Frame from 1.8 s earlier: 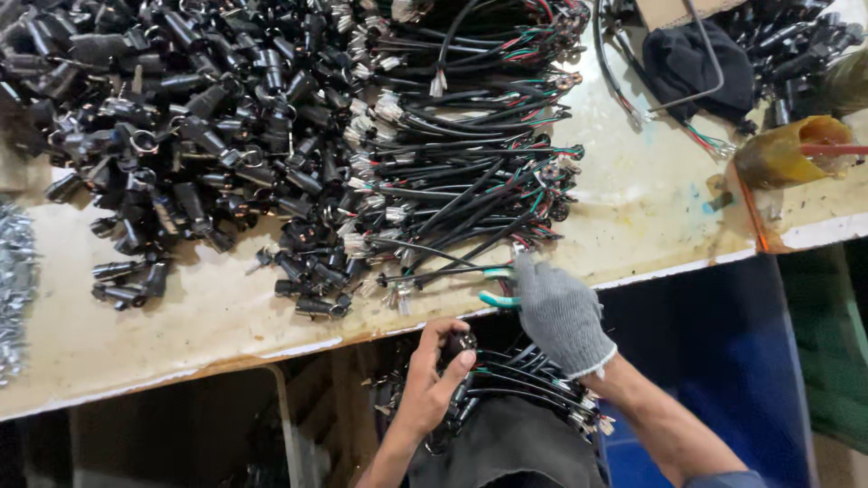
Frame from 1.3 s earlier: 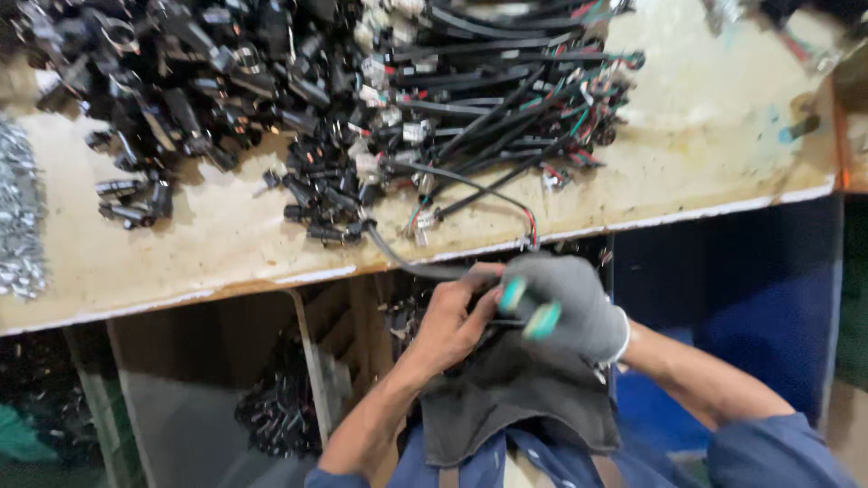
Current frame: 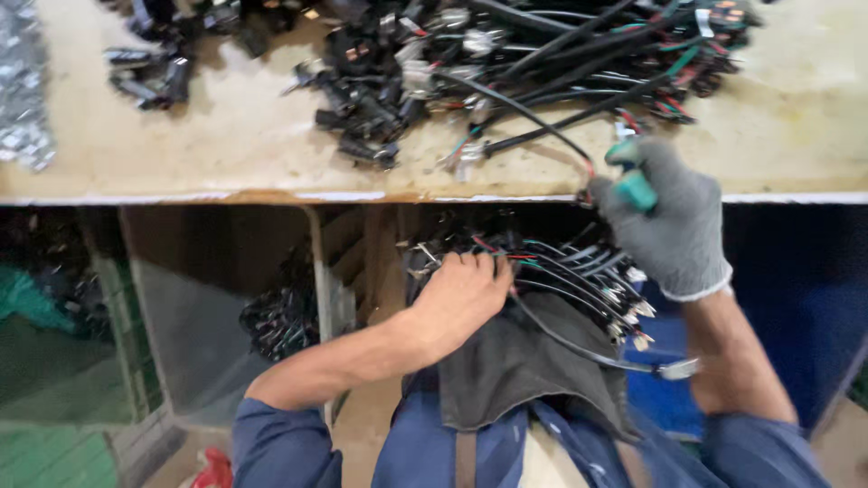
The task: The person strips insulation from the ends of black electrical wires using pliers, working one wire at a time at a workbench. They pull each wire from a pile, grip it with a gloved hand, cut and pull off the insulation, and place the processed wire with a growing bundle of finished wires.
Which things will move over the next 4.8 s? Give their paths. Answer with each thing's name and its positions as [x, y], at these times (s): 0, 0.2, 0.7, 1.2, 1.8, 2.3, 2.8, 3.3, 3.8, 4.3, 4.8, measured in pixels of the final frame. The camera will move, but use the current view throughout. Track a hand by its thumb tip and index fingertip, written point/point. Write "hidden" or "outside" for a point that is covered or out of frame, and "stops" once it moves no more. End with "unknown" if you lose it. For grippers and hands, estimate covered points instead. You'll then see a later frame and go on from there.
teal-handled pliers: [629, 176] [579, 192] [600, 188] [671, 179] [626, 237] [659, 151] [733, 224] [667, 216] [708, 214] [671, 220] [748, 184]
black cable with connector: [522, 111] [524, 107] [531, 103] [542, 98] [494, 128] [542, 75] stops
black ignition switch barrel: [366, 149] [366, 149] [358, 162] [481, 209] [508, 238] [502, 239] [496, 239] [498, 249] [501, 248] [508, 253] [489, 234]
left hand: [483, 300]/[512, 257] [418, 233]/[436, 209] [377, 167]/[355, 156] [504, 231]/[505, 190] [532, 253]/[532, 213] [479, 204]/[509, 157] [506, 252]/[502, 217] [517, 260]/[509, 229] [518, 260]/[512, 227] [523, 262]/[516, 230] [506, 247]/[501, 209]
right hand: [592, 183]/[606, 162] [577, 183]/[591, 178] [594, 192]/[611, 154] [611, 194]/[618, 177] [570, 199]/[579, 199] [663, 144]/[677, 127] [791, 220]/[740, 175] [697, 205]/[647, 179] [718, 209]/[663, 225] [732, 214]/[662, 189] [739, 135]/[756, 124]

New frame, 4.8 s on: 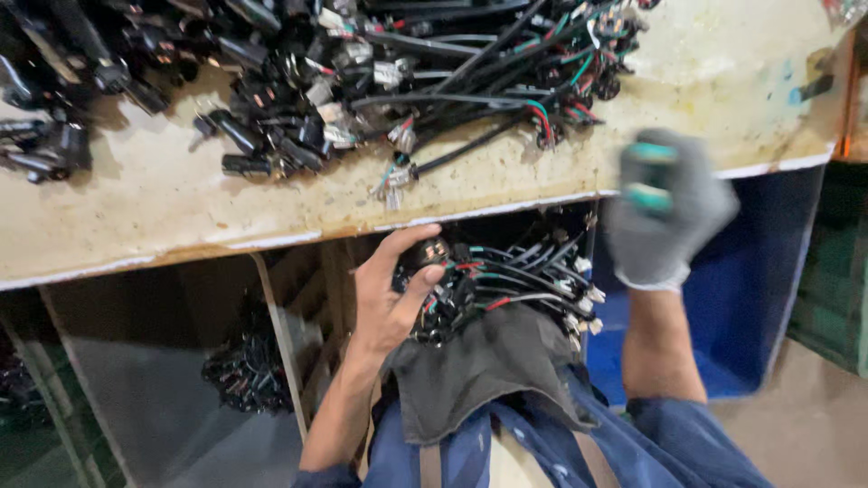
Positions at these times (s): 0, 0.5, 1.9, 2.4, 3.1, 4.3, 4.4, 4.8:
teal-handled pliers: [648, 176] [529, 290] [590, 147] [571, 234] [517, 215] [591, 208] [567, 149] [538, 140]
black cable with connector: [454, 99] [379, 202] [515, 303] [515, 303] hidden hidden hidden hidden
black cable with connector: hidden hidden hidden [460, 148] [468, 148] [394, 208] [396, 200] [513, 294]
black ignition switch barrel: [426, 255] [457, 267] hidden hidden hidden hidden hidden hidden
black ignition switch barrel: [245, 165] [245, 165] [245, 165] [247, 189] [428, 256] [461, 263] [462, 260] [427, 308]
left hand: [445, 266]/[434, 229] [472, 268]/[477, 238] [326, 209]/[327, 184] [276, 192]/[253, 175] [455, 265]/[453, 242] [473, 267]/[476, 233] [480, 269]/[476, 222] [426, 305]/[429, 271]
right hand: [632, 132]/[644, 121] [514, 264]/[506, 252] [589, 141]/[599, 136] [562, 208]/[575, 189] [524, 204]/[526, 193] [531, 202]/[532, 190] [508, 166]/[512, 151] [533, 130]/[535, 98]

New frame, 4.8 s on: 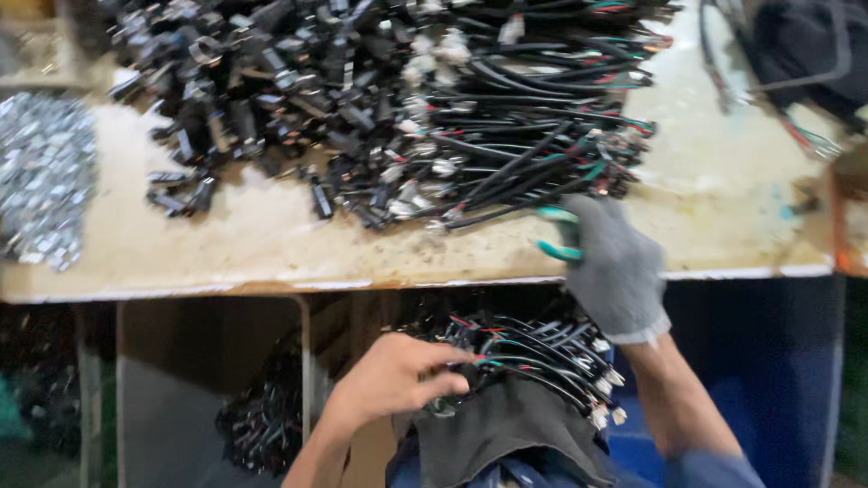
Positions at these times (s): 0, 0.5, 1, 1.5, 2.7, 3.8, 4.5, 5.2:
teal-handled pliers: [563, 233] [574, 258] [621, 276] [547, 349] [533, 226] [572, 258] [569, 286] [583, 242]
black cable with connector: hidden hidden hidden [501, 249] [482, 280] [536, 350] hidden hidden
black cable with connector: hidden hidden hidden hidden hidden hidden [476, 257] [493, 252]
black ignition switch barrel: [454, 371] [449, 353] hidden hidden hidden hidden hidden hidden
black ignition switch barrel: hidden hidden [467, 318] [486, 327] [490, 381] hidden hidden hidden
black ignition switch barrel: hidden hidden [356, 237] [356, 237] [356, 237] [357, 258] [481, 331] [478, 323]
left hand: [455, 368]/[460, 336] [390, 205]/[368, 189] [484, 335]/[463, 299] [506, 342]/[503, 309] [511, 380]/[519, 333] [360, 266]/[358, 242] [485, 332]/[501, 335] [482, 337]/[492, 324]
right hand: [559, 226]/[561, 201] [585, 266]/[592, 241] [565, 283]/[573, 275] [519, 321]/[519, 306] [497, 232]/[505, 230] [576, 229]/[570, 207] [567, 267]/[571, 249] [560, 245]/[579, 226]

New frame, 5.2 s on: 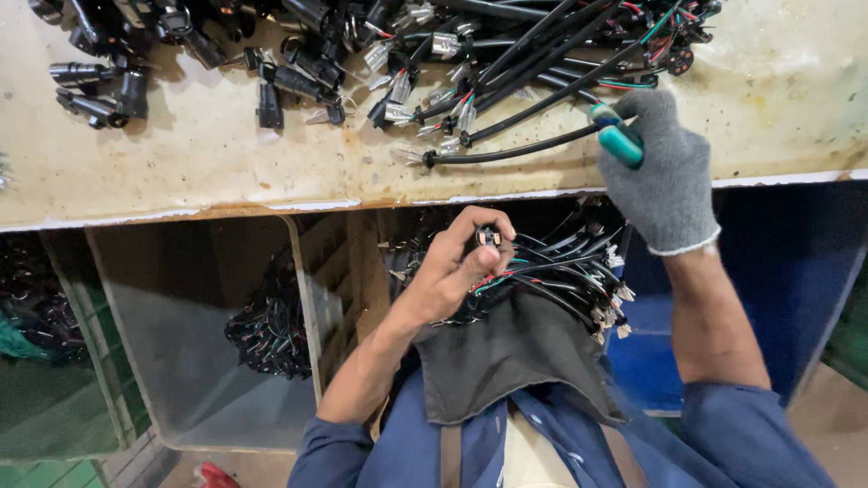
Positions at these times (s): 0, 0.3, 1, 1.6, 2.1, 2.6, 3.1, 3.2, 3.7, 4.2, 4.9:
teal-handled pliers: [617, 136] [589, 152] [545, 293] [642, 174] [565, 260] [680, 243] [665, 205] [645, 151] [629, 150] [630, 145] [523, 307]
black cable with connector: [509, 152] [489, 160] [489, 160] [495, 163] [401, 195] [433, 231] [434, 223] [461, 251] hidden hidden hidden
black cable with connector: hidden hidden hidden hidden hidden hidden hidden hidden [535, 48] [532, 98] [434, 207]
black ignition switch barrel: [488, 239] [472, 246] [476, 251] [504, 234] [480, 254] [503, 272] [506, 262] hidden hidden hidden hidden
black ignition switch barrel: hidden hidden hidden hidden hidden hidden hidden hidden hidden [472, 217] [495, 246]
left hand: [494, 255]/[503, 238] [477, 251]/[484, 259] [454, 231]/[471, 243] [509, 248]/[520, 219] [507, 260]/[512, 228] [525, 289]/[532, 251] [525, 275]/[530, 219] [499, 270]/[517, 207] [295, 103]/[302, 61] [474, 238]/[480, 201] [516, 251]/[524, 228]
right hand: [588, 141]/[616, 115] [573, 156]/[602, 122] [498, 267]/[512, 257] [584, 165]/[597, 169] [520, 258]/[516, 230] [629, 259]/[623, 264] [602, 218]/[603, 221] [611, 140]/[608, 137] [633, 123]/[642, 115] [632, 159]/[647, 150] [525, 267]/[515, 249]

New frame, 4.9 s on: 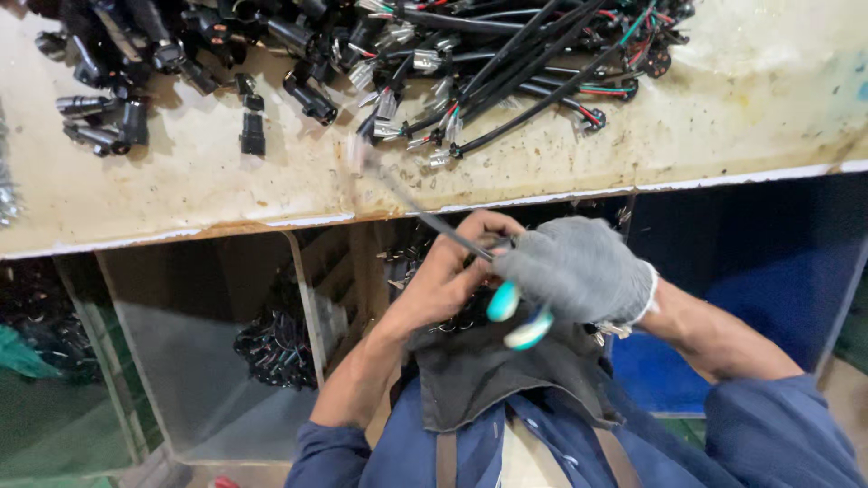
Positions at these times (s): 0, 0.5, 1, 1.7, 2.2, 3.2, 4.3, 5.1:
teal-handled pliers: [521, 312] [728, 238] [608, 149] [484, 174] [604, 169] [541, 282] [558, 203] [514, 305]
black cable with connector: [427, 217] [437, 199] hidden hidden hidden hidden hidden hidden
black cable with connector: hidden hidden hidden [437, 147] [449, 120] [395, 206] hidden hidden
black cable with connector: hidden hidden hidden [505, 66] [505, 66] [505, 66] [491, 107] [471, 132]
black ignition switch barrel: [252, 133] [252, 133] [252, 133] [259, 102] [320, 213] [472, 258] hidden hidden
black ignition switch barrel: [315, 102] [315, 102] [315, 102] [315, 102] [315, 102] [315, 102] [310, 106] [485, 238]
left hand: [509, 257]/[517, 233] [504, 267]/[507, 239] [492, 296]/[511, 230] [275, 123]/[245, 89] [337, 215]/[319, 176] [486, 251]/[501, 238] [306, 115]/[307, 84] [501, 242]/[507, 217]
right hand: [521, 272]/[510, 254] [597, 244]/[612, 229] [559, 132]/[561, 108] [506, 155]/[503, 125] [597, 145]/[597, 116] [510, 257]/[513, 250] [560, 209]/[550, 182] [523, 269]/[509, 251]

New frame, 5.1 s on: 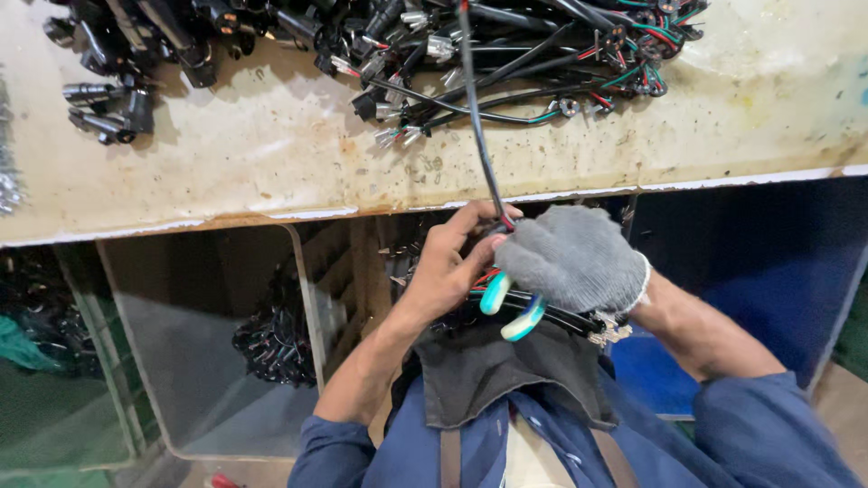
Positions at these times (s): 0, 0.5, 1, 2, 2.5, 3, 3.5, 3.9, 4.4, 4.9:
teal-handled pliers: [515, 304] [683, 230] [552, 182] [608, 207] [566, 227] [655, 229] [577, 58] [546, 184] [565, 113] [618, 205]
black cable with connector: [477, 129] [481, 146] [548, 264] hidden hidden hidden hidden hidden hidden hidden
black cable with connector: [454, 108] [454, 108] [442, 127] [453, 153] [408, 169] [415, 192] [548, 289] hidden hidden hidden
black cable with connector: hidden hidden hidden hidden hidden hidden hidden [452, 160] [472, 126] [451, 164]
black ignition switch barrel: [488, 236] [504, 259] [467, 285] hidden hidden hidden hidden hidden hidden hidden
black ignition switch barrel: hidden hidden hidden [492, 233] [483, 245] [480, 262] [463, 257] [464, 247] hidden hidden
left hand: [504, 241]/[510, 216] [528, 269]/[528, 225] [386, 135]/[373, 104] [491, 242]/[498, 220] [496, 241]/[499, 219] [492, 259]/[501, 236] [470, 296]/[466, 267] [399, 31]/outside [414, 12]/outside [460, 217]/[482, 193]
right hand: [526, 267]/[512, 249] [600, 229]/[613, 234] [568, 167]/[547, 129] [546, 213]/[554, 203] [516, 233]/[521, 223] [608, 242]/[596, 256] [599, 58]/[595, 21] [549, 170]/[551, 148] [550, 128]/[562, 103] [561, 208]/[577, 197]

